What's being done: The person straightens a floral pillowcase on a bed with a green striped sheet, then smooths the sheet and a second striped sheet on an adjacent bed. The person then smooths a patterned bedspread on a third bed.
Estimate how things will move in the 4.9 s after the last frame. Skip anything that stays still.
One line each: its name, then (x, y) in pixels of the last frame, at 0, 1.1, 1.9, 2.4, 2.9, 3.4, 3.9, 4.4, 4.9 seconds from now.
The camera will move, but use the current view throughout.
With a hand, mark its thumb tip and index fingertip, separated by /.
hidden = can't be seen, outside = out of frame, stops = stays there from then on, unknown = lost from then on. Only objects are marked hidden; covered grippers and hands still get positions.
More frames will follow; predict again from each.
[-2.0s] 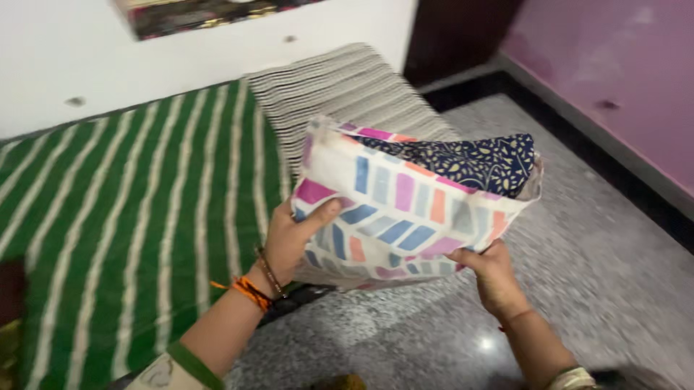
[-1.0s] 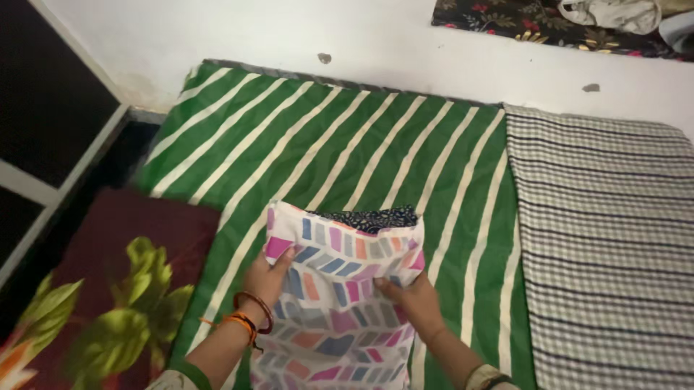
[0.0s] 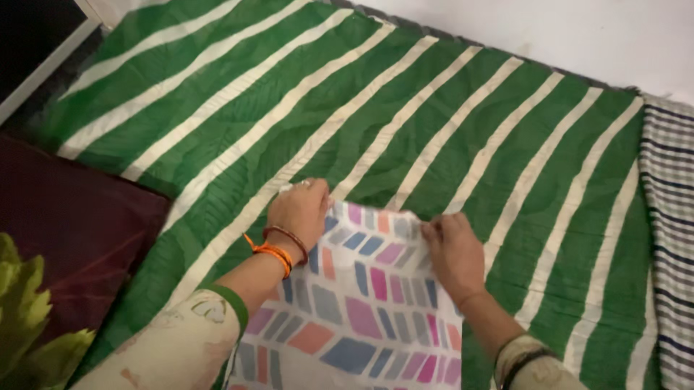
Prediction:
pillow in a multicolored chevron pillowcase: (352, 314) (342, 356) (337, 384) outside outside outside (335, 379) (336, 370) (340, 362)
left hand: (327, 203)/(319, 203) (264, 309)/(265, 268) outside/(263, 358) outside/(244, 382) outside outside (236, 312)/(245, 273) (272, 299)/(274, 261) (306, 247)/(306, 216)
right hand: (423, 232)/(430, 233) (432, 338)/(445, 298) outside outside outside outside (466, 382)/(465, 338) (420, 330)/(433, 295) (415, 268)/(423, 242)

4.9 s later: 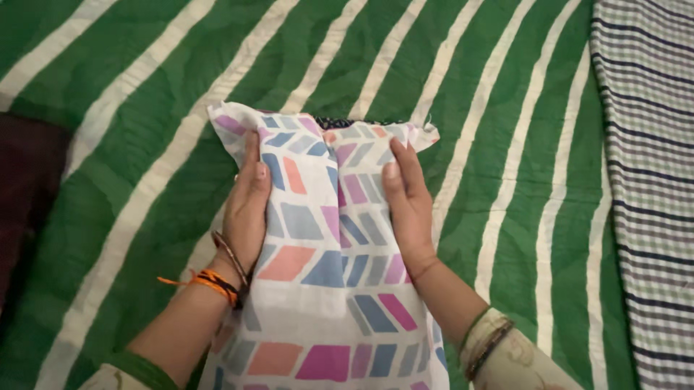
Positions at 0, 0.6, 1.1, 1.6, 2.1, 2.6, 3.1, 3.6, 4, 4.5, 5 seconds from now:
pillow in a multicolored chevron pillowcase: (323, 284) (321, 278) (326, 295) (324, 314) (328, 322) (325, 318) (329, 311) (314, 290) (320, 273) (324, 280) outside
left hand: (260, 164)/(253, 133) (268, 128)/(268, 105) (239, 282)/(241, 225) (216, 328)/(228, 261) outside/(236, 331) outside/(231, 353) (212, 346)/(203, 290) (247, 226)/(230, 186) (278, 148)/(249, 113) (277, 125)/(266, 126) unknown
right hand: (390, 169)/(393, 145) (369, 146)/(380, 124) (404, 286)/(412, 241) (413, 324)/(414, 270) (410, 387)/(407, 321) outside/(418, 338) (428, 344)/(434, 290) (368, 229)/(395, 191) (370, 174)/(405, 154) (408, 129)/(388, 146) outside

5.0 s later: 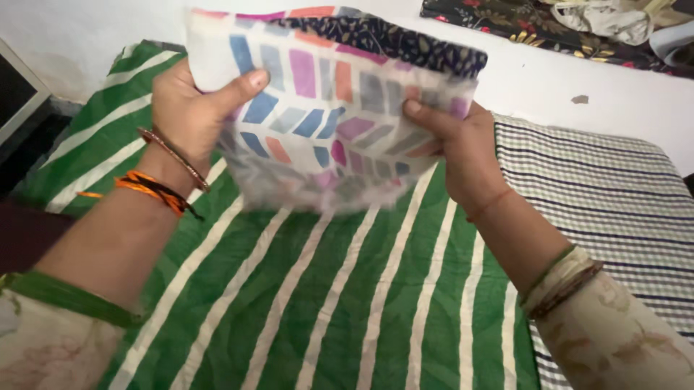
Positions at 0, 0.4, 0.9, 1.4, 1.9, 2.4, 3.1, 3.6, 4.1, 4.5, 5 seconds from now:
pillow in a multicolored chevron pillowcase: (331, 125) (322, 221) (318, 238) (314, 229) (317, 234) (317, 236) (316, 235) (312, 236) (313, 221) (315, 231) (317, 231)
left hand: (260, 84)/(255, 69) (263, 306)/(267, 297) (217, 235)/(229, 226) (270, 231)/(276, 218) (284, 177)/(286, 166) (267, 155)/(268, 148) (279, 150)/(271, 140) (285, 152)/(279, 141) (283, 201)/(281, 187) (271, 224)/(273, 209) (274, 261)/(272, 241)
right hand: (415, 111)/(413, 101) (379, 296)/(374, 276) (381, 263)/(388, 236) (341, 242)/(357, 217) (348, 193)/(363, 174) (371, 166)/(386, 154) (371, 157)/(386, 146) (349, 157)/(365, 143) (345, 223)/(360, 200) (358, 246)/(368, 223) (345, 282)/(362, 258)

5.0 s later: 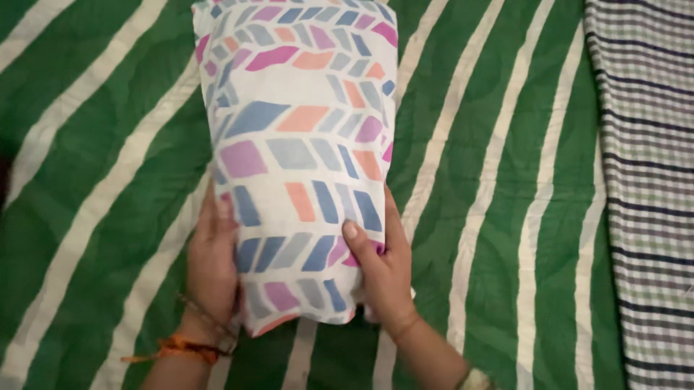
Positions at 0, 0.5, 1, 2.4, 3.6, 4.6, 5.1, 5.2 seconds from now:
pillow in a multicolored chevron pillowcase: (299, 149) (301, 153) (303, 159) (320, 146) (319, 217) (332, 221) (312, 216) (314, 213)
left hand: (226, 205)/(225, 170) (308, 238)/(259, 175) (233, 131)/(226, 101) (247, 86)/(272, 65) (225, 218)/(225, 205) (394, 208)/(385, 196) (449, 141)/(449, 137) (454, 145)/(458, 137)
right hand: (352, 232)/(377, 189) (331, 232)/(360, 185) (361, 152)/(385, 117) (416, 117)/(436, 123) (289, 227)/(287, 204) (443, 228)/(450, 220) (479, 262)/(497, 248) (462, 238)/(485, 223)

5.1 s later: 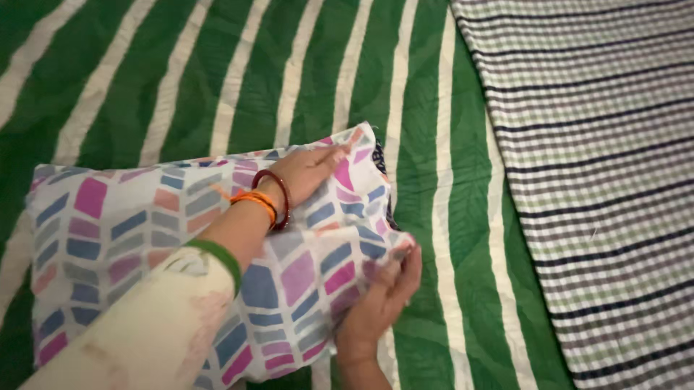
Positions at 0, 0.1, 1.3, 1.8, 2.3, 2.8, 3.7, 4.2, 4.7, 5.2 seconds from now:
pillow in a multicolored chevron pillowcase: (217, 265) (212, 264) (242, 268) (237, 271) (194, 252) (197, 242) (201, 257) (201, 256) (210, 248) (206, 241)
left hand: (339, 155)/(345, 148) (340, 159)/(350, 147) (223, 178)/(209, 199) (245, 201)/(212, 193) (77, 201)/(93, 230) (82, 273)/(108, 255) (107, 366)/(137, 323) (113, 300)/(101, 262) (90, 214)/(65, 189) (121, 182)/(88, 157)
right hand: (390, 265)/(409, 245) (365, 248)/(388, 226) (310, 209)/(335, 184) (312, 303)/(365, 300) (304, 175)/(305, 162) (274, 224)/(284, 196) (301, 302)/(309, 262) (278, 240)/(286, 202) (276, 186)/(295, 154) (241, 156)/(268, 126)

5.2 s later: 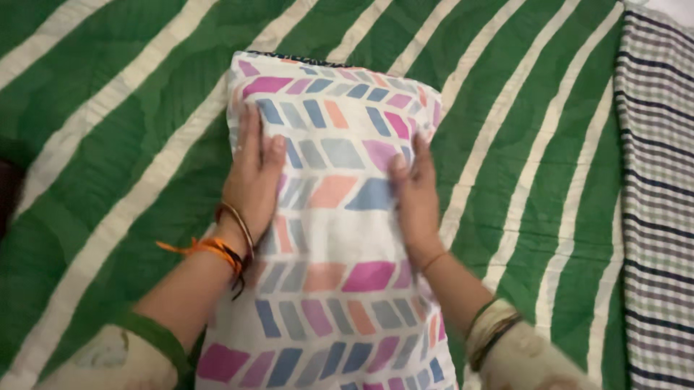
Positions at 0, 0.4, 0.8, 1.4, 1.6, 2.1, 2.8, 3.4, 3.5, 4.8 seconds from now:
pillow in a multicolored chevron pillowcase: (330, 225) (328, 225) (328, 228) (334, 237) (336, 244) (344, 243) (332, 236) (356, 296) (341, 288) (358, 297)
left hand: (283, 141)/(253, 103) (287, 106)/(268, 71) (278, 128)/(263, 90) (280, 262)/(268, 208) (264, 287)/(250, 227) (292, 274)/(279, 230) (338, 214)/(351, 212) (349, 257)/(348, 226) (353, 280)/(353, 253) (209, 265)/(175, 264)
right hand: (402, 158)/(421, 134) (368, 117)/(394, 95) (396, 142)/(411, 117) (378, 267)/(393, 220) (415, 283)/(421, 242) (382, 307)/(415, 280) (308, 319)/(322, 327) (456, 315)/(466, 315) (449, 319)/(448, 297) (277, 304)/(293, 256)

